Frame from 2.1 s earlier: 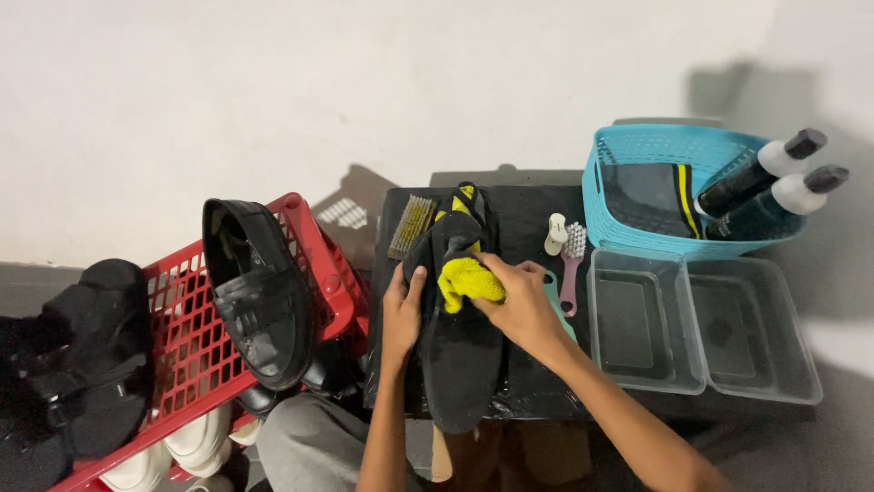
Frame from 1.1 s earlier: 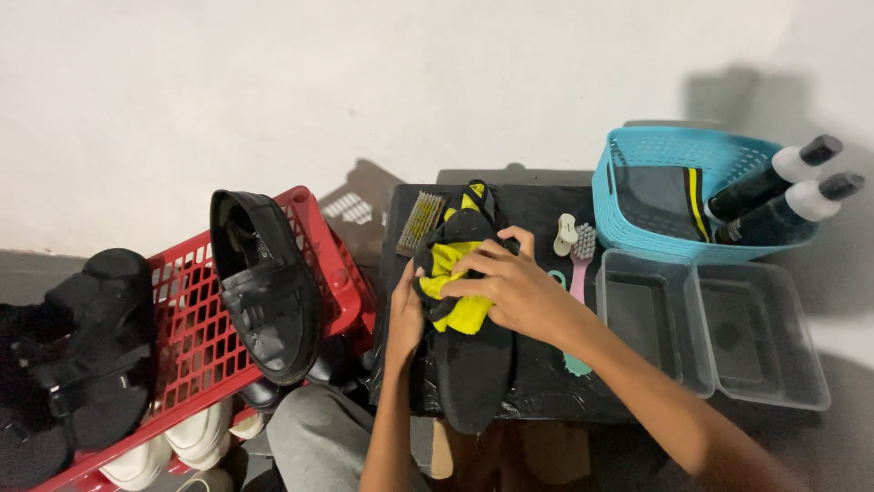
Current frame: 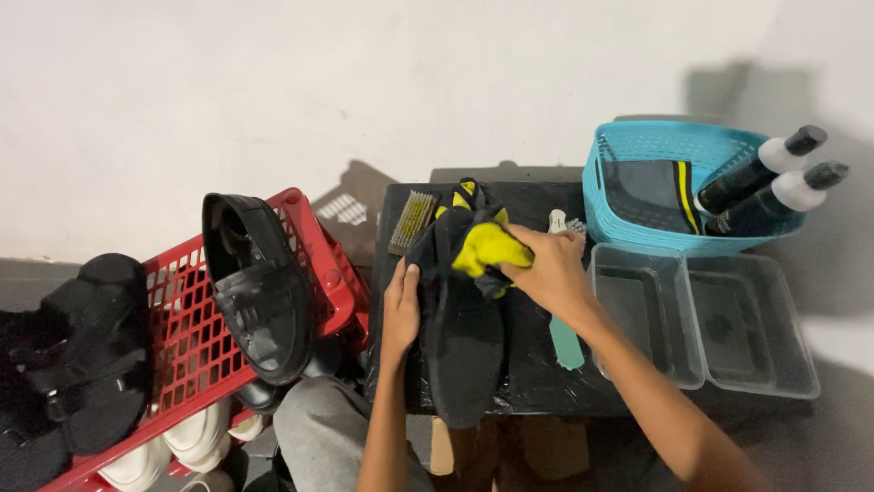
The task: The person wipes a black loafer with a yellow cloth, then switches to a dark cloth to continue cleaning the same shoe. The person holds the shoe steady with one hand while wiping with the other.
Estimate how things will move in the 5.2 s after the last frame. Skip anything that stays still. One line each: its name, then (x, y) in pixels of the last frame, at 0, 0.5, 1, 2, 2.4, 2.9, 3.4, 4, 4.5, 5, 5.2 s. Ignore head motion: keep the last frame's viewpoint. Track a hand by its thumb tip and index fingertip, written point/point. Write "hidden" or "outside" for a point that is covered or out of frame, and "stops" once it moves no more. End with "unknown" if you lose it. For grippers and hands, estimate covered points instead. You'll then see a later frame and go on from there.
black leather loafer: (462, 321) (460, 320) (463, 322) (465, 314) (470, 312) (470, 312) (471, 313) (487, 318) (483, 320) stops
yellow and gray cloth: (490, 251) (486, 270) (490, 270) (533, 241) (543, 285) stops
dark gray and yellow cloth: (463, 197) (463, 197) (463, 197) (463, 197) (470, 189) (471, 177) (497, 215) (497, 240) (492, 241) (491, 238) (490, 264)
left hand: (410, 262)/(415, 246) (404, 266)/(408, 252) (411, 264)/(415, 247) (415, 263)/(417, 247) (418, 257)/(421, 241) (418, 259)/(422, 241) (414, 263)/(418, 245) (450, 250)/(443, 234) (462, 244)/(461, 231) (447, 258)/(448, 254) (452, 270)/(457, 256)
right hand: (500, 264)/(505, 228) (479, 295)/(489, 262) (492, 300)/(503, 267) (514, 202)/(526, 189) (469, 193)/(486, 202) (467, 163)/(481, 149) (501, 206)/(497, 172) (482, 224)/(482, 185) (478, 245)/(470, 209) (485, 233)/(470, 208) (483, 253)/(459, 236)

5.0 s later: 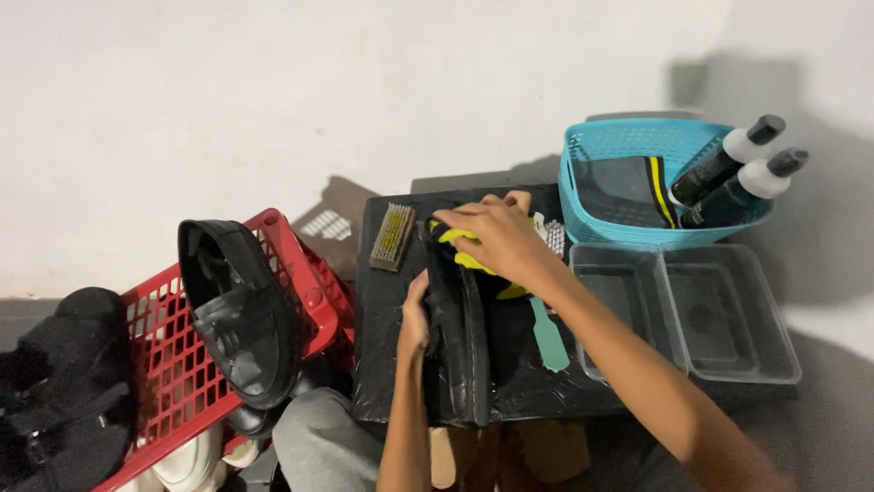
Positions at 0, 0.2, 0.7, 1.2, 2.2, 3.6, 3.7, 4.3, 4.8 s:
dark gray and yellow cloth: (463, 245) (465, 270) (459, 264) (458, 244) (451, 245) (441, 246) (439, 217) (435, 238) (439, 236)
left hand: (424, 267)/(427, 263) (430, 278)/(436, 265) (447, 280)/(448, 259) (452, 261)/(461, 250) (429, 267)/(437, 256) (433, 265)/(444, 250) (439, 259)/(452, 244) (424, 273)/(443, 258) (425, 278)/(447, 267)
right hand: (457, 241)/(441, 217) (457, 260)/(433, 245) (470, 247)/(443, 237) (439, 249)/(434, 206) (467, 272)/(440, 212) (458, 261)/(434, 206) (452, 234)/(437, 183) (454, 258)/(423, 208) (465, 251)/(427, 213)

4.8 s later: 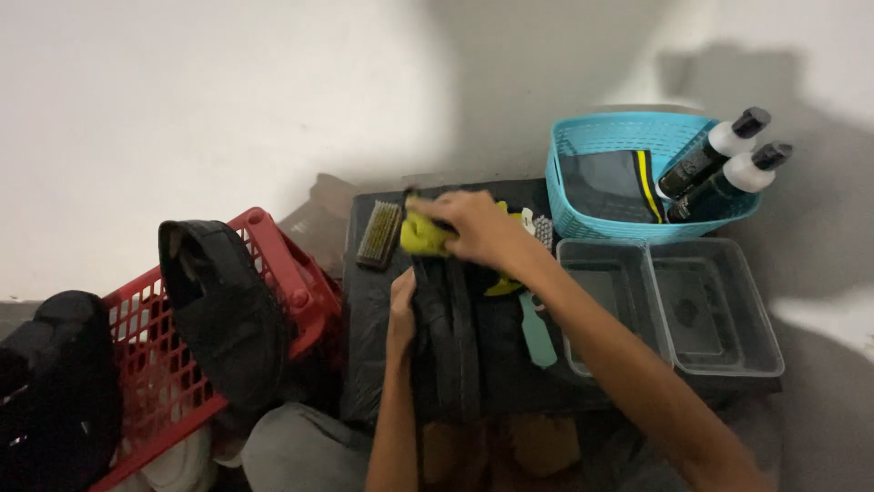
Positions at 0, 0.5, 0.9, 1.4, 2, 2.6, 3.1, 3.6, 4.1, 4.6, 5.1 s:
black leather loafer: (445, 318) (449, 326) (446, 318) (449, 320) (450, 321) (450, 321) (452, 318) (443, 324) (420, 333) (424, 333) (454, 301)
dark gray and yellow cloth: (425, 228) (434, 250) (424, 216) (434, 247) (438, 255) (438, 255) (441, 253) (423, 269) (395, 273) (402, 277) (437, 248)
left hand: (413, 271)/(436, 260) (409, 277)/(423, 263) (440, 273)/(442, 252) (422, 266)/(441, 251) (423, 272)/(437, 258) (412, 276)/(427, 262) (412, 280)/(426, 263) (410, 277)/(413, 266) (375, 286)/(388, 271) (390, 290)/(399, 272) (436, 257)/(444, 237)
right hand: (452, 243)/(413, 205) (449, 274)/(419, 217) (445, 231)/(419, 193) (434, 268)/(434, 233) (440, 289)/(428, 235) (440, 285)/(427, 236) (448, 278)/(428, 233) (433, 293)/(411, 247) (402, 298)/(386, 251) (413, 295)/(387, 253) (443, 263)/(420, 224)

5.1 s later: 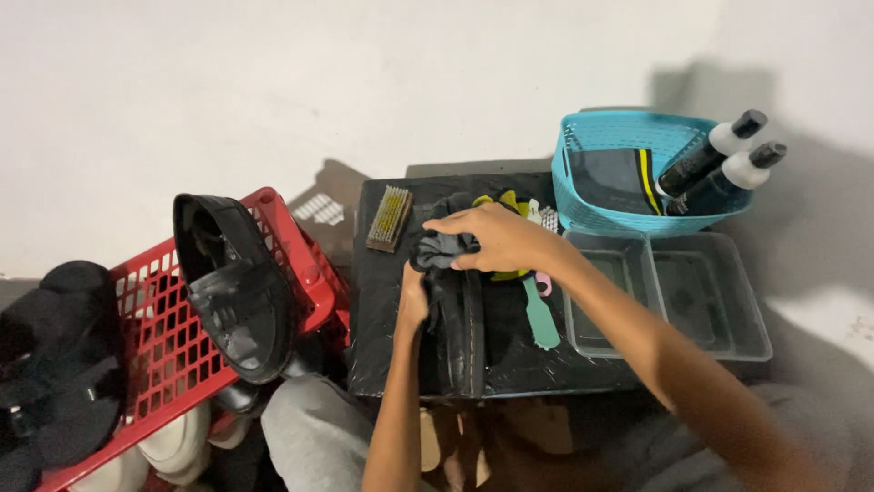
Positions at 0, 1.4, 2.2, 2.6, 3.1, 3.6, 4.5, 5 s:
black leather loafer: (456, 303) (447, 312) (429, 309) (430, 301) (438, 303) (443, 315) (451, 310) (452, 315)
dark gray and yellow cloth: (444, 250) (434, 246) (416, 248) (420, 246) (433, 242) (434, 258) (441, 231) (456, 253)
left hand: (440, 259)/(448, 239) (409, 274)/(427, 272) (385, 254)/(382, 246) (400, 259)/(413, 254) (425, 268)/(437, 275) (427, 276)/(433, 252) (434, 265)/(443, 258) (430, 269)/(441, 253)
right hand: (451, 265)/(428, 225) (434, 270)/(427, 221) (430, 266)/(414, 224) (432, 262)/(410, 225) (444, 260)/(427, 219) (444, 271)/(431, 239) (453, 244)/(435, 216) (466, 267)/(440, 240)

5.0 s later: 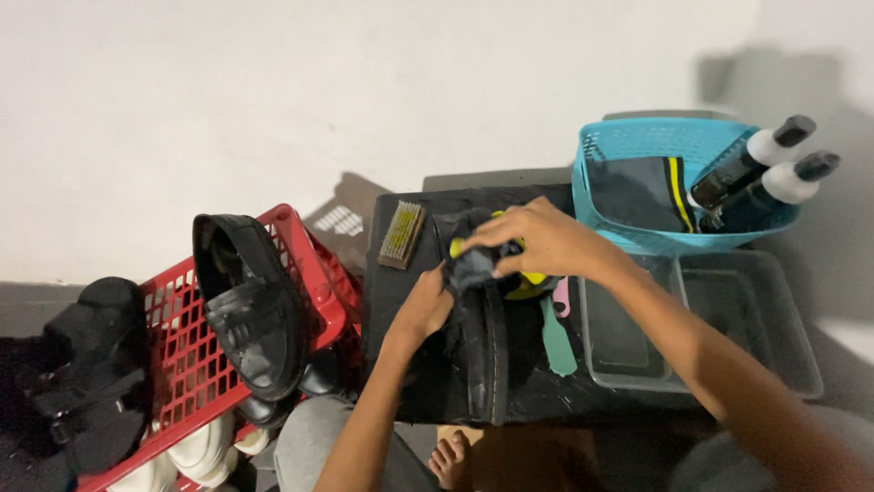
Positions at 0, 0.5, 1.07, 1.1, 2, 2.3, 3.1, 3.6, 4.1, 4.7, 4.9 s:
black leather loafer: (477, 323) (474, 316) (472, 316) (471, 316) (468, 315) (466, 316) (460, 311) (458, 314) (461, 315) stops
dark gray and yellow cloth: (479, 261) (463, 233) (462, 252) (459, 245) (461, 253) (454, 236) (450, 251) (446, 248) (438, 248) (438, 238) (435, 278)
left hand: (454, 275)/(465, 258) (451, 268)/(464, 265) (453, 267)/(461, 267) (453, 267)/(461, 267) (441, 270)/(455, 257) (449, 265)/(459, 264) (439, 261)/(457, 260) (433, 271)/(445, 278) (441, 272)/(453, 271) (452, 266)/(458, 261) (444, 271)/(455, 268)
right hand: (490, 276)/(463, 247) (479, 243)/(463, 218) (472, 260)/(460, 231) (471, 256)/(461, 227) (470, 265)/(459, 237) (471, 248)/(459, 223) (463, 261)/(451, 231) (458, 263)/(448, 233) (447, 268)/(438, 232) (454, 257)/(444, 221) (455, 286)/(427, 259)

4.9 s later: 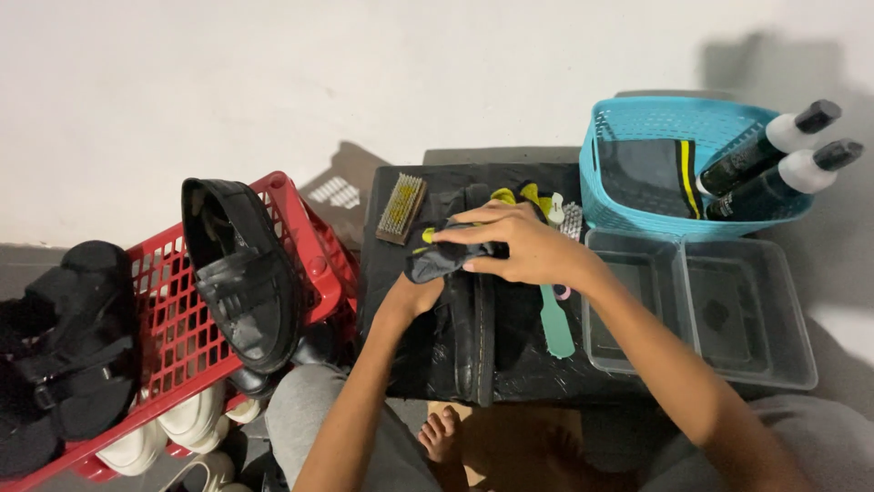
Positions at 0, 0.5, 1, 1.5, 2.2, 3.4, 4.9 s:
dark gray and yellow cloth: (445, 254) (453, 221) (457, 245) (457, 222) (455, 230) (453, 228) (463, 199)
right hand: (465, 264)/(438, 235) (478, 241)/(461, 220) (485, 261)/(464, 233) (487, 243)/(459, 216) (481, 248)/(455, 224) (483, 239)/(452, 217) (481, 224)/(469, 198)

